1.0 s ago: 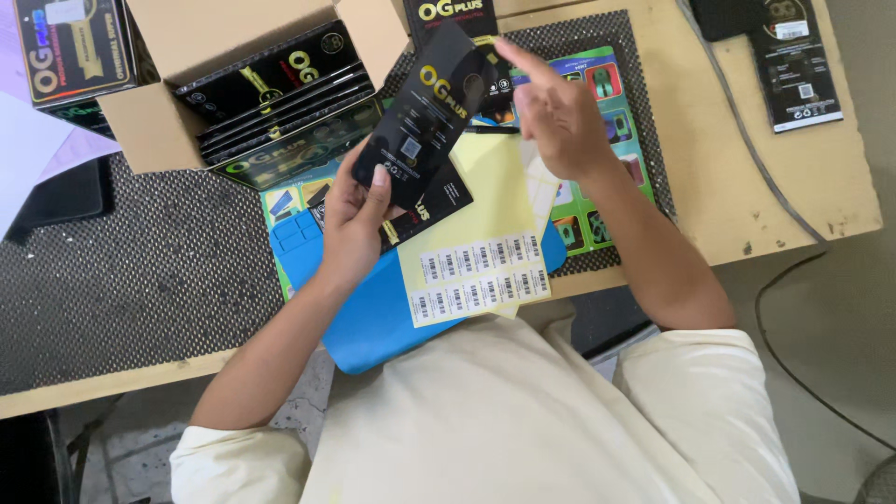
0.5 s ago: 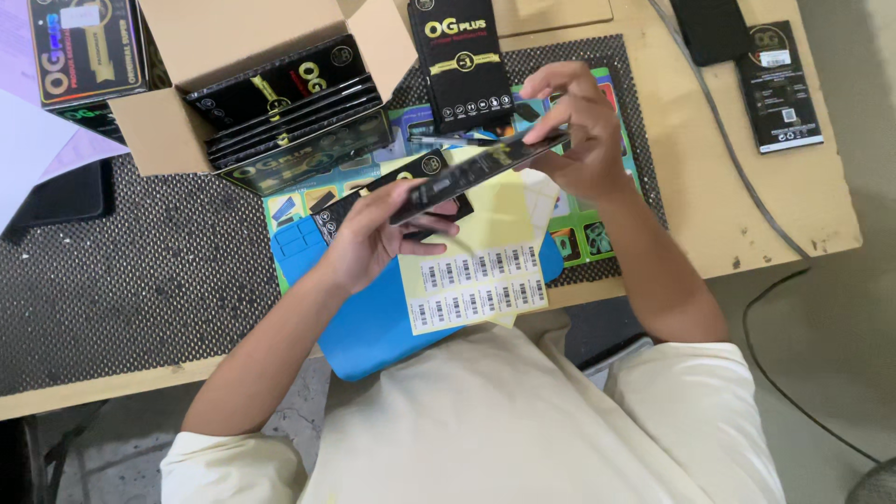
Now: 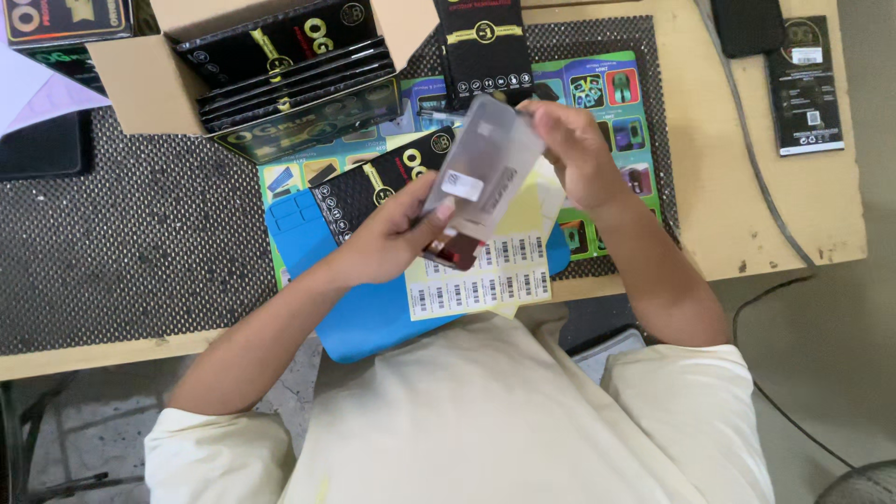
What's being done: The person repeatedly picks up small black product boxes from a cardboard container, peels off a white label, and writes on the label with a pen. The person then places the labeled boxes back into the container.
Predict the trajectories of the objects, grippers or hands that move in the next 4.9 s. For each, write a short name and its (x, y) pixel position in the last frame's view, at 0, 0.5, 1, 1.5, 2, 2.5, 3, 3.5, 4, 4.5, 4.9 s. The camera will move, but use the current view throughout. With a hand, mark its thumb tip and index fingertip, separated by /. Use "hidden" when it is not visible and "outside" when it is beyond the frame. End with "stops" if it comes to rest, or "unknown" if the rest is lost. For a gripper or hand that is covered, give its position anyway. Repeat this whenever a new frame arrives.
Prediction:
phone screen panel with orange flex cable: (479, 179) (398, 134) (401, 138) (406, 137) (419, 125) (469, 156) (470, 155) (430, 193) (407, 185) (412, 165) (438, 176)
small white barcode label: (434, 261) (434, 261) (434, 261) (439, 264) (496, 135) (470, 153) (466, 145) (426, 181) (392, 167) (404, 147) (426, 167)
black and clear pen: (496, 122) (496, 122) (496, 122) (496, 122) (496, 122) hidden hidden hidden (497, 120) (503, 59) (530, 168)
left hand: (453, 212)/(474, 199) (414, 190)/(393, 126) (405, 172)/(391, 126) (411, 177)/(400, 127) (433, 181)/(420, 139) (453, 206)/(457, 177) (454, 202)/(456, 188) (416, 161)/(432, 155) (418, 161)/(414, 132) (380, 145)/(404, 122) (445, 186)/(431, 158)
right hand: (534, 121)/(507, 137) (438, 256)/(419, 238) (436, 256)/(432, 244) (450, 268)/(446, 255) (502, 136)/(515, 121) (481, 157)/(495, 150) (487, 142)/(498, 124) (481, 151)/(467, 128) (513, 136)/(506, 119) (517, 111)/(525, 98) (460, 165)/(478, 162)

